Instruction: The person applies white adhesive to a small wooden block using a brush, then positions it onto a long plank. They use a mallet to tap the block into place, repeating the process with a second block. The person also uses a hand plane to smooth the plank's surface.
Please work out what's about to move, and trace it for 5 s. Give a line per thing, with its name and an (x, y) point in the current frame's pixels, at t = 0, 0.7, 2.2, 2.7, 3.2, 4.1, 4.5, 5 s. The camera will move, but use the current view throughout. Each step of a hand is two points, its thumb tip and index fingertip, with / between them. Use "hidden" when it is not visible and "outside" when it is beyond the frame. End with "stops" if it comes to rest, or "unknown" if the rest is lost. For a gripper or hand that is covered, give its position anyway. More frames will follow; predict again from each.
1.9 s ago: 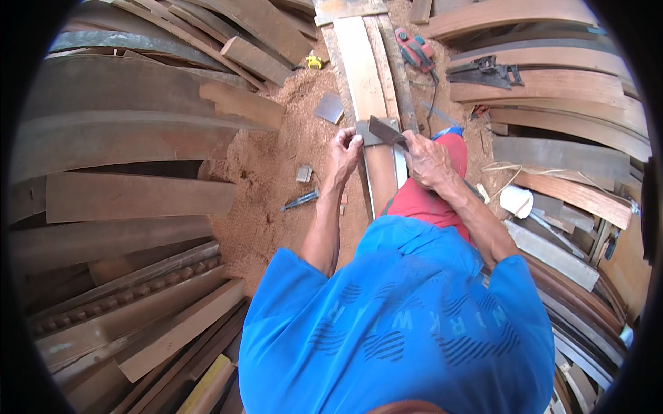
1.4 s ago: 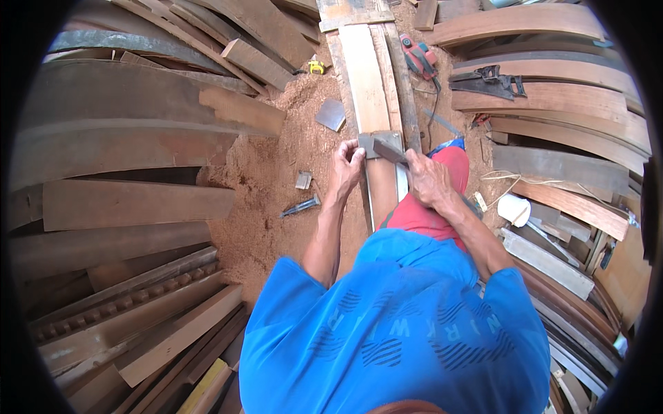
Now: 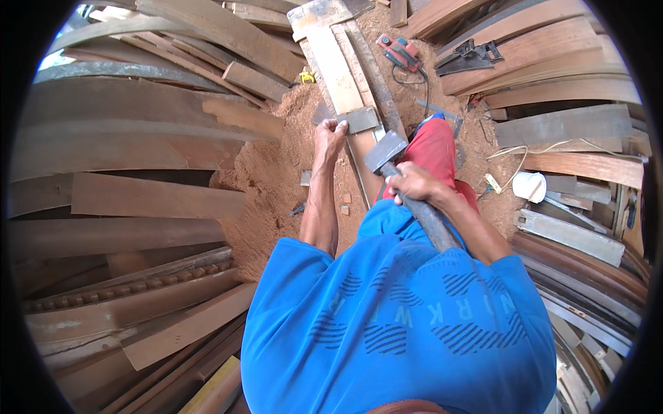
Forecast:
small dark wooden block: (357, 120) (358, 124) (356, 124) (357, 123) (357, 124) (357, 123) (347, 129) (355, 127)
dark axe-shaped mallet: (399, 181) (395, 185) (382, 192) (408, 152) (401, 152) (411, 148) (391, 149) (405, 100)
left hand: (344, 123)/(340, 125) (341, 124)/(342, 127) (341, 126)/(341, 127) (340, 122)/(340, 123) (339, 124)/(340, 125) (340, 126)/(341, 128) (335, 125)/(341, 127) (326, 132)/(329, 134)
right hand: (385, 181)/(391, 185) (377, 171)/(379, 179) (370, 192)/(391, 195) (395, 144)/(396, 144) (392, 145)/(393, 146) (400, 139)/(401, 140) (379, 164)/(377, 153) (404, 113)/(403, 102)

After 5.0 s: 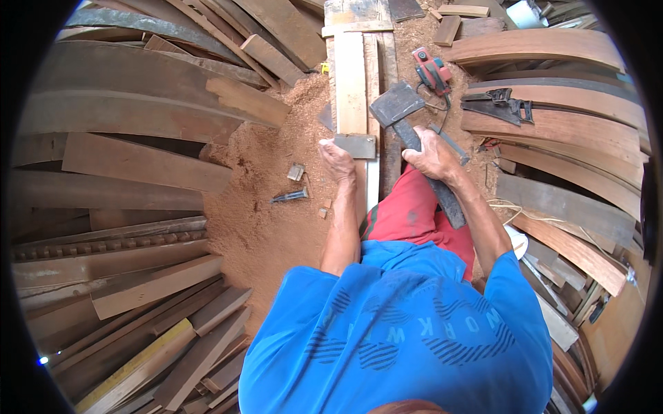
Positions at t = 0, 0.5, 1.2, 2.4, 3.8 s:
dark axe-shaped mallet: (413, 140) (365, 77) (361, 49) (360, 44) (329, 102)
flat grey square piece: (326, 116) (326, 116) (340, 123) (381, 66) (381, 66)
left hand: (325, 140)/(329, 140) (333, 141)/(339, 141) (331, 126)/(322, 137) (325, 157)/(331, 158) (339, 162)/(330, 163)
right hand: (406, 154)/(411, 140) (378, 95)/(367, 79) (364, 62)/(367, 46) (362, 58)/(365, 43) (336, 106)/(330, 115)

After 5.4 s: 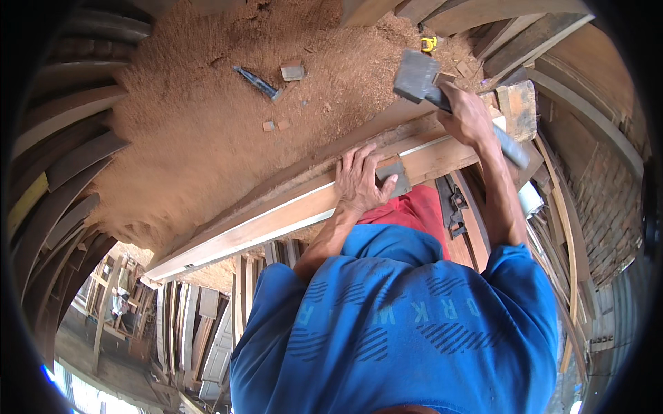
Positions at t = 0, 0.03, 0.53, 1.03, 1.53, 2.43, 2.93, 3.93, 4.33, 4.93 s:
small dark wooden block: (393, 179) (393, 179) (382, 189) (370, 199) (370, 199) (370, 199) (370, 199) (370, 199) hidden hidden
dark axe-shaped mallet: (448, 101) (457, 102) (486, 154) (478, 166) (468, 204) stops
left hand: (395, 175)/(380, 155) (395, 176)/(381, 156) (379, 185)/(367, 170) (363, 176)/(360, 140) (396, 239)/(414, 227) (288, 133)/(266, 117) (291, 128)/(273, 114) (314, 124)/(309, 98) (352, 230)/(359, 226) (354, 242)/(358, 235)
right hand: (445, 114)/(444, 97) (450, 115)/(453, 100) (466, 149)/(491, 139) (454, 160)/(476, 151) (441, 227)/(449, 219) (356, 245)/(353, 243) (370, 238)/(367, 235) (324, 256)/(321, 259) (346, 244)/(344, 248) (347, 254)/(344, 255)

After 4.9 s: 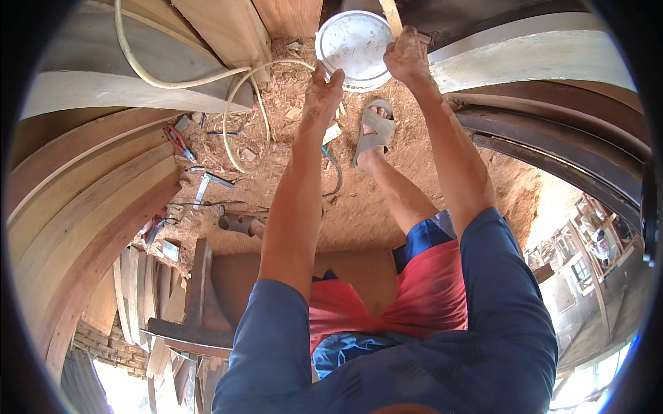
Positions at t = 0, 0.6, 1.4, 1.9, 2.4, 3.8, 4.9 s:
wooden glue brush stick: (392, 17) (375, 50) (356, 51) (426, 53) (418, 33) (193, 375) (209, 363)
round white bucket lid: (356, 49) (312, 130) (310, 174) (351, 62) (362, 52) (211, 412) hidden
left hand: (335, 73)/(322, 61) (287, 153)/(273, 143) (292, 195)/(284, 180) (322, 82)/(308, 68) (341, 74)/(317, 54) (242, 343)/(241, 350) (240, 350)/(240, 352)
right hand: (389, 44)/(403, 35) (401, 68)/(392, 51) (371, 65)/(369, 57) (401, 77)/(420, 83) (395, 53)/(410, 64) (198, 376)/(197, 372) (209, 367)/(208, 364)

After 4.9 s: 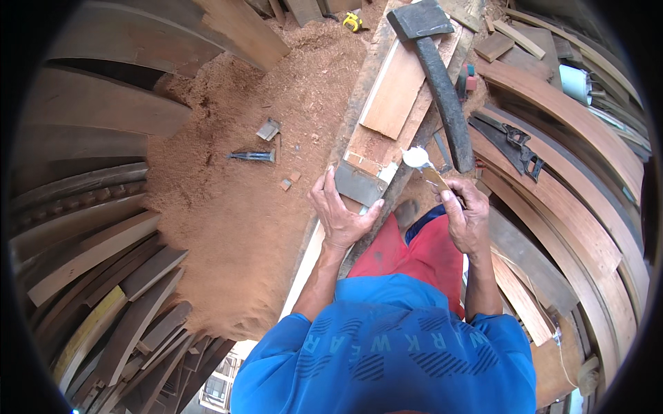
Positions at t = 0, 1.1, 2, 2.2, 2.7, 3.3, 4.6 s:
small dark wooden block: (358, 184) (378, 186) (380, 156) (374, 181) (384, 184) (364, 161) (380, 173)
wooden glue brush stick: (430, 173) (410, 171) (409, 168) (405, 189) (418, 183) (443, 159) (418, 185)
left hand: (378, 203)/(329, 169) (374, 235)/(374, 163) (414, 189)/(343, 142) (402, 218)/(352, 152) (399, 228)/(365, 156) (382, 182)/(328, 145) (383, 204)/(373, 154)
right hand: (445, 193)/(441, 184) (436, 197)/(430, 186) (423, 191)/(416, 184) (425, 207)/(417, 203) (436, 203)/(430, 198) (455, 181)/(448, 178) (440, 198)/(434, 192)

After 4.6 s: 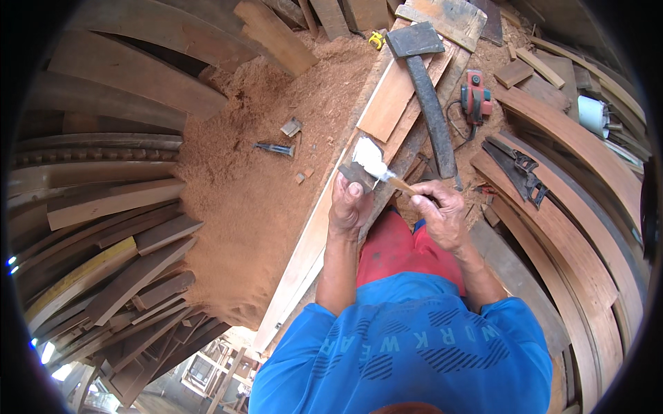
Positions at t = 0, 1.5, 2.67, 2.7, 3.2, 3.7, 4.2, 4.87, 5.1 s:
small dark wooden block: (362, 166) (368, 174) (373, 166) (373, 166) (384, 173) (394, 182) (395, 174) (388, 175) (392, 184)
wooden glue brush stick: (397, 182) (410, 179) (414, 171) (415, 179) (411, 186) (425, 159) (426, 154) (409, 165) (415, 166)
left hand: (356, 188)/(362, 151) (358, 209)/(369, 156) (368, 200)/(371, 150) (368, 199)/(370, 150) (381, 205)/(383, 155) (397, 218)/(391, 154) (401, 206)/(375, 143) (392, 209)/(369, 147) (394, 219)/(377, 152)
right hand: (416, 195)/(411, 190) (428, 192)/(425, 185) (430, 194)/(425, 192) (430, 199)/(425, 196) (429, 198)/(422, 194) (439, 178)/(434, 174) (449, 173)/(446, 168) (428, 182)/(425, 174) (434, 183)/(432, 177)

